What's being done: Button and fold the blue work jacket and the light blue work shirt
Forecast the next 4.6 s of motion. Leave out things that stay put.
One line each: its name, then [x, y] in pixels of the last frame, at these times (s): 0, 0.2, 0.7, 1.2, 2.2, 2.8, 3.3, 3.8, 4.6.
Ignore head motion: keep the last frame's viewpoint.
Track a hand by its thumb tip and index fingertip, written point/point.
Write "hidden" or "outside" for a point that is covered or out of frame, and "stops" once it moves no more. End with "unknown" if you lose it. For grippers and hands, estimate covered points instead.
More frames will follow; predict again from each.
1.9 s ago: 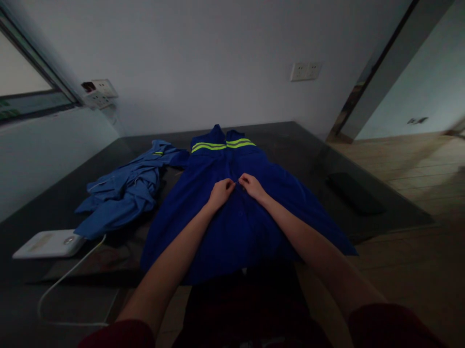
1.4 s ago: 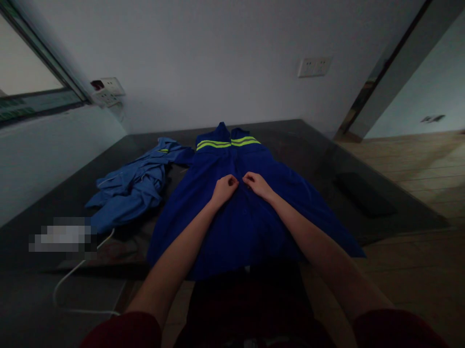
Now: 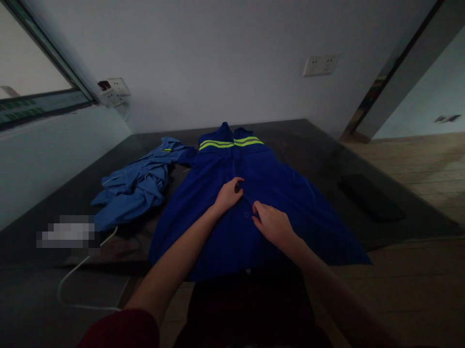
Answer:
left hand: [242, 190]/[245, 182] [240, 187]/[243, 177] [242, 219]/[243, 216] [247, 219]/[245, 219] [247, 211]/[247, 212] [244, 210]/[244, 210] [244, 210]/[245, 211] [242, 212]/[245, 211] [241, 213]/[246, 211]
right hand: [255, 218]/[253, 215] [264, 215]/[256, 208] [273, 208]/[267, 206] [254, 217]/[254, 213] [255, 209]/[249, 205] [252, 213]/[247, 205] [253, 210]/[249, 208] [251, 210]/[246, 209] [250, 211]/[246, 213]

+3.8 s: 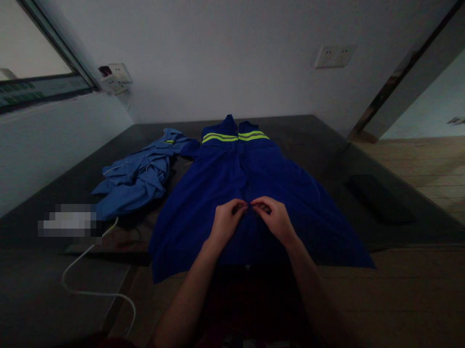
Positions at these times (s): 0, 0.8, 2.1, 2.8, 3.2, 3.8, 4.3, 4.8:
left hand: [246, 208]/[248, 207] [244, 209]/[249, 207] [248, 205]/[242, 216] [246, 204]/[241, 215] [246, 205]/[242, 216] [249, 210]/[248, 216] [250, 211]/[248, 214] [248, 214]/[245, 216]

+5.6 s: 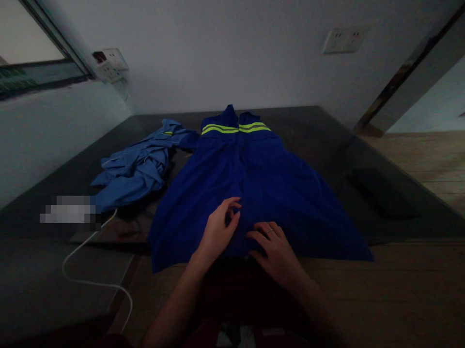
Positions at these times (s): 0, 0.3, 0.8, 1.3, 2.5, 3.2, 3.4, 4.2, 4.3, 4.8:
left hand: [237, 213]/[240, 200] [244, 236]/[248, 229] [256, 242]/[257, 237] [258, 240]/[257, 242] [257, 237]/[258, 240] [254, 236]/[255, 240] [254, 236]/[254, 240] [253, 236]/[254, 242] [252, 237]/[254, 242] [249, 239]/[255, 239]
right hand: [253, 246]/[245, 236] [271, 229]/[271, 228] [278, 227]/[277, 223] [277, 225]/[276, 225] [268, 234]/[261, 232] [268, 234]/[259, 232] [268, 235]/[260, 234] [268, 235]/[261, 238] [271, 230]/[262, 240] [259, 238]/[262, 237]

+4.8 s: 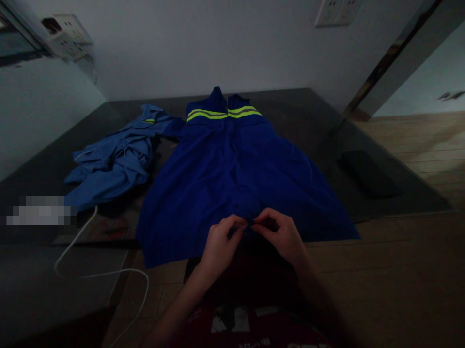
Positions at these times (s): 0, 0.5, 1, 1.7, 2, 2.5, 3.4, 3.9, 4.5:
left hand: [241, 227]/[247, 228] [246, 225]/[241, 233] [242, 221]/[243, 233] [244, 225]/[245, 234] [243, 225]/[243, 236] [244, 227]/[246, 233] [247, 225]/[237, 240] [242, 222]/[237, 238] [242, 223]/[240, 231]

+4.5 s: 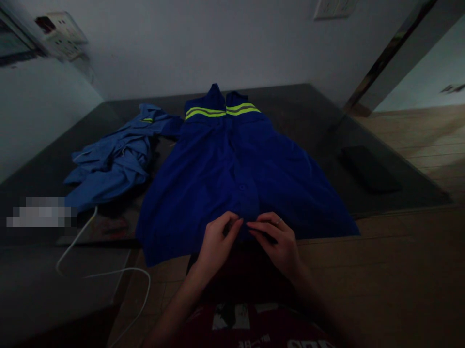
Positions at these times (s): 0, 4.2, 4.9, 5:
blue work jacket with yellow reflective stripes: [234, 163] [235, 97] [233, 155] [234, 155]
left hand: [241, 221]/[239, 229] [88, 145]/[84, 133] [137, 210]/[145, 208] [127, 213]/[132, 212]
right hand: [254, 230]/[246, 225] [384, 131]/[382, 123] [339, 191]/[319, 181] [342, 194]/[323, 184]

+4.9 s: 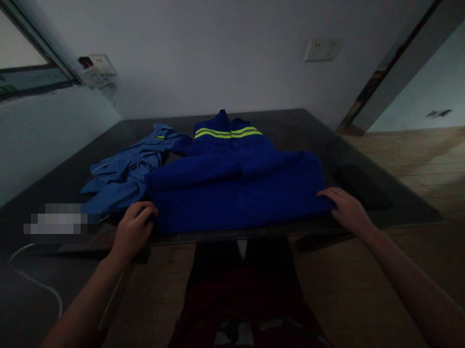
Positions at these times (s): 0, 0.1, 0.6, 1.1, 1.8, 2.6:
blue work jacket with yellow reflective stripes: [238, 171] [239, 171] [236, 176] [237, 177] [238, 179] [236, 181]
left hand: [149, 219]/[156, 218] [141, 222]/[145, 221] [139, 248]/[140, 251] [214, 249]/[221, 229] [213, 244]/[222, 229] [159, 248]/[169, 239]
right hand: [335, 206]/[316, 196] [338, 208]/[320, 199] [345, 223]/[327, 215] [280, 238]/[268, 223] [281, 233]/[269, 231] [326, 234]/[301, 220]

